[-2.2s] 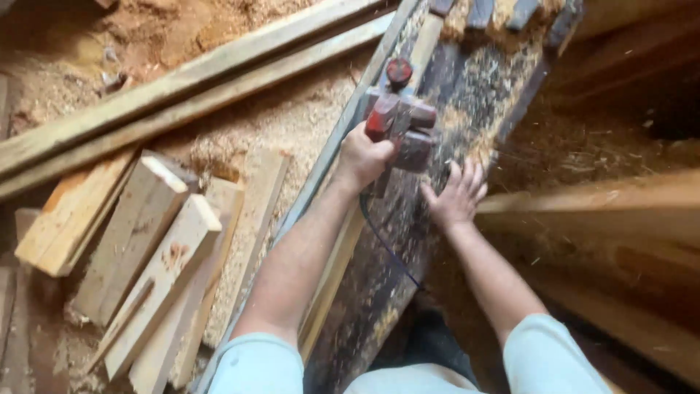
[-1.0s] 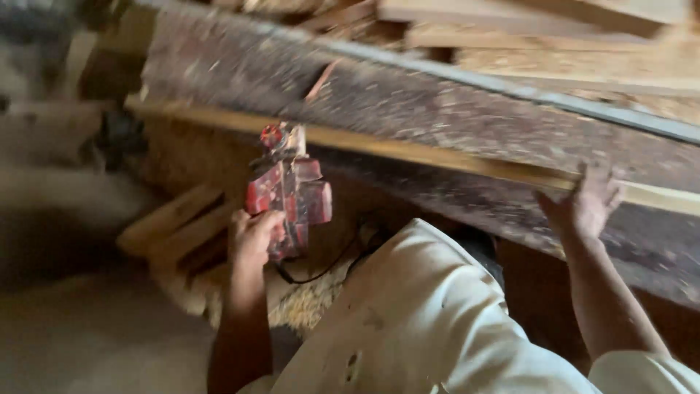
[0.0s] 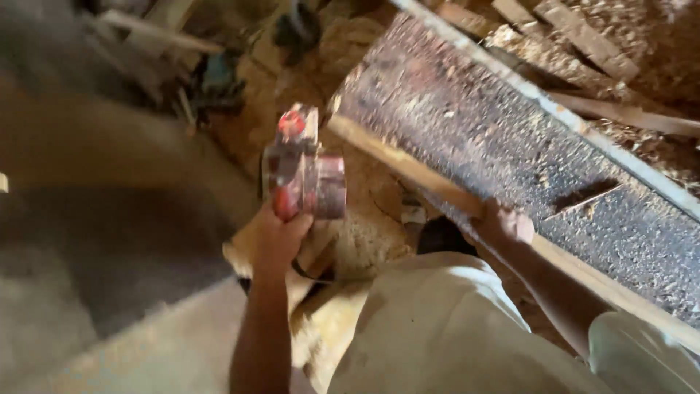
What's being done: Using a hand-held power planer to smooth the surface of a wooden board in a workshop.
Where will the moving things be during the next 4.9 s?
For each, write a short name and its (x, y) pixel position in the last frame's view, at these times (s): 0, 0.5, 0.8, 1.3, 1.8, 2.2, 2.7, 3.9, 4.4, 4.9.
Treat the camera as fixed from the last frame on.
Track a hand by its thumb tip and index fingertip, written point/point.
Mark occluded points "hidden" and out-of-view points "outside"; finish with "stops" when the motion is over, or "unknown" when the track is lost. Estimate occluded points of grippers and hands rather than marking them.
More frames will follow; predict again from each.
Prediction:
red electric hand planer: (303, 173) (420, 72) (424, 79) (425, 81) (420, 76) (410, 78) stops
long pale wooden board: (541, 246) (555, 256) (545, 250) (495, 234) (476, 240) (493, 250) (438, 256) (423, 273) (456, 248) (479, 249)
left hand: (308, 222)/(296, 210) (400, 66)/(409, 58) (391, 68)/(404, 57) (394, 66)/(410, 60) (386, 65)/(408, 42) (338, 105)/(354, 99) (127, 121)/(189, 80) (123, 124)/(176, 72) (260, 139)/(277, 152) (320, 150)/(320, 161)
right hand: (469, 227)/(487, 217) (455, 209)/(489, 199) (425, 179)/(438, 215) (371, 140)/(372, 179) (362, 178)/(355, 178) (357, 174)/(349, 179) (292, 193)/(306, 142) (191, 162)/(237, 171) (257, 142)/(284, 165) (319, 150)/(342, 185)

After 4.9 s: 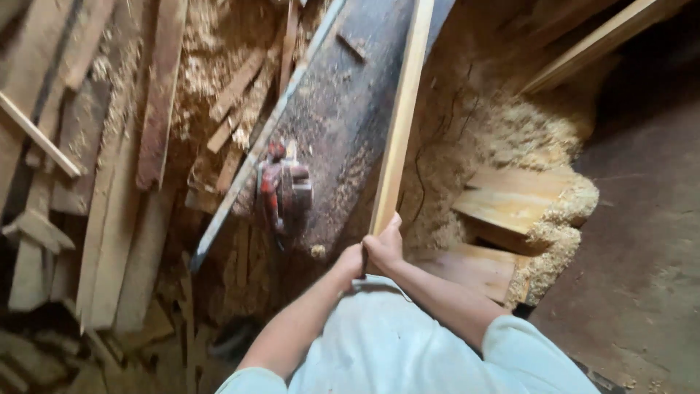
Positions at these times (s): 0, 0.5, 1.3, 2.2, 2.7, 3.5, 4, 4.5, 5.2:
red electric hand planer: (284, 186) (284, 186) (286, 177) (355, 235) (386, 159) (453, 8) (391, 108) (340, 234) (396, 83)
long pale wooden board: (406, 104) (401, 108) (396, 106) (389, 130) outside stops
blue power cord: hidden hidden hidden hidden hidden (442, 160) (441, 214) (412, 249) (434, 218)
left hand: (364, 243)/(372, 247) (277, 223)/(262, 214) (272, 176)/(285, 187) (348, 250)/(347, 265) (380, 161)/(379, 180) outside/(447, 2) (384, 105)/(389, 132) (330, 247)/(334, 263) (389, 73)/(389, 99)
right hand: (366, 240)/(390, 215) (362, 233)/(388, 223) (369, 193)/(370, 211) (357, 269)/(356, 268) (356, 275)/(350, 265) (463, 207)/(463, 210) (497, 194)/(501, 205) (433, 209)/(435, 218) (484, 172)/(476, 168)

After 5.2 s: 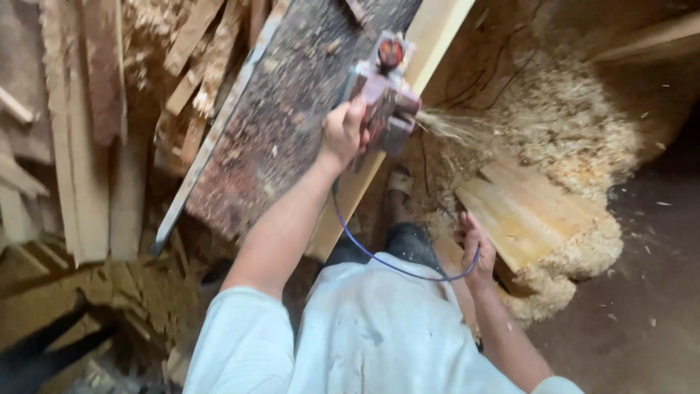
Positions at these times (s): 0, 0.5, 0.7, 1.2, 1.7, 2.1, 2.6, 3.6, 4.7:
red electric hand planer: (382, 98) (400, 78) (408, 68) (289, 297) (338, 214) (411, 82) outside outside outside
blue power cord: (399, 269) (462, 151) (424, 242) (339, 315) (375, 276) (444, 200) (533, 100) outside outside
right hand: (473, 230)/(469, 215) (509, 233)/(496, 225) (509, 222)/(497, 217) (376, 250)/(373, 243) (422, 219)/(415, 209) (509, 121)/(500, 105) (635, 18)/(614, 3) outside outside

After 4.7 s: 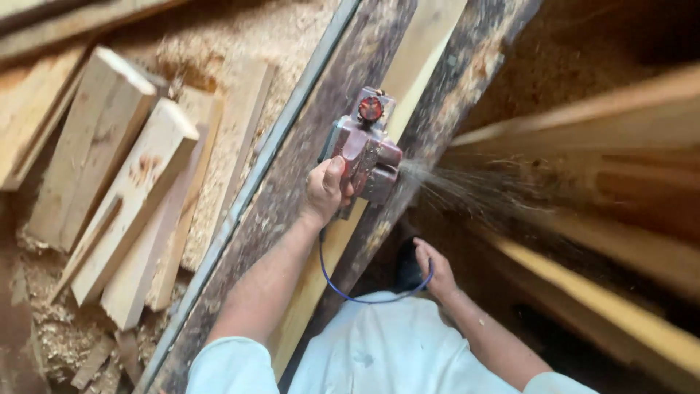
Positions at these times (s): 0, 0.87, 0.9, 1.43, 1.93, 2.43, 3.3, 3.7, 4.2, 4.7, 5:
red electric hand planer: (363, 153) outside outside (310, 290) (381, 152) outside (207, 369) outside outside outside outside
long pale wooden board: (346, 224) (346, 224) (346, 224) (346, 224) (346, 224) (346, 224) (356, 169) (323, 239) (253, 324) (253, 303) outside
blue power cord: (366, 301) (433, 204) (424, 211) (393, 219) (346, 232) (463, 83) hidden hidden outside outside outside
left hand: (342, 157)/(348, 181) outside/(452, 5) outside/(433, 40) (291, 320)/(300, 328) (358, 165)/(361, 188) outside (242, 303)/(258, 303) outside outside outside outside
right hand: (418, 250)/(413, 240) (456, 234)/(451, 230) (455, 241)/(452, 231) (420, 263)/(421, 251) (469, 182)/(459, 174) (531, 150)/(517, 144) (353, 269)/(315, 235) (282, 310)/(278, 311) (260, 372)/(235, 349) (267, 316)/(252, 308) outside

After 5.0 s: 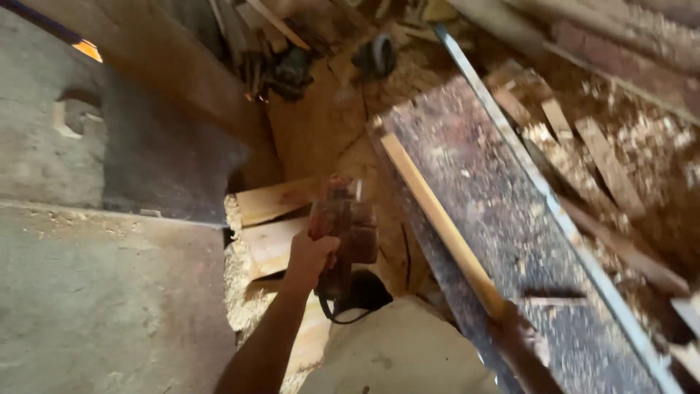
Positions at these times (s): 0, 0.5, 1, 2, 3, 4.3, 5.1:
red electric hand planer: (342, 230) (380, 76) (450, 116) (442, 124) stops
long pale wooden board: (476, 274) (471, 265) (528, 327) (540, 362) (471, 292) (419, 304) (379, 335)
left hand: (335, 245)/(332, 248) (372, 94)/(374, 84) (425, 108)/(438, 108) (395, 163)/(416, 160) (358, 150)/(382, 156) (231, 95)/(311, 102) (266, 43)/(274, 152)
right hand: (486, 315)/(498, 309) (424, 217)/(444, 197) (421, 263)/(446, 273) (419, 318)/(420, 333) (356, 208)/(368, 211) (288, 177)/(339, 172) (236, 148)/(293, 135)

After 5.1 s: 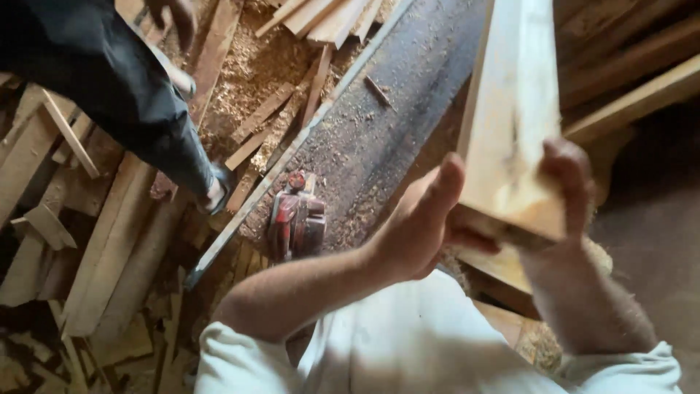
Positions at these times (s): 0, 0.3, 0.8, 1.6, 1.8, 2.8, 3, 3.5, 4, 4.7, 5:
red electric hand planer: (296, 219) (296, 219) (296, 219) (296, 219) (296, 219) (329, 274) (329, 273) (364, 201) (330, 267) (396, 142) (375, 132)
long pale wooden board: (516, 109) (508, 124) (472, 127) (408, 85) (388, 102) (366, 137) (368, 140) (382, 114) (378, 134) (425, 63) (425, 63)
left hand: (455, 170)/(499, 176) (450, 146)/(519, 163) (430, 127)/(468, 171) (350, 254)/(342, 233) (332, 241)/(324, 229) (312, 286)/(316, 304) (315, 285)/(316, 303) (350, 205)/(355, 225) (317, 278)/(319, 296) (394, 129)/(394, 156) (368, 113)/(369, 127)
right hand: (549, 150)/(492, 135) (562, 129)/(501, 102) (526, 195)/(503, 151) (370, 201)/(383, 193) (369, 185)/(389, 182) (384, 140)/(400, 125) (384, 140)/(401, 126) (383, 140)/(402, 122) (382, 142)/(401, 124) (438, 214)/(440, 212) (437, 250)/(442, 248)

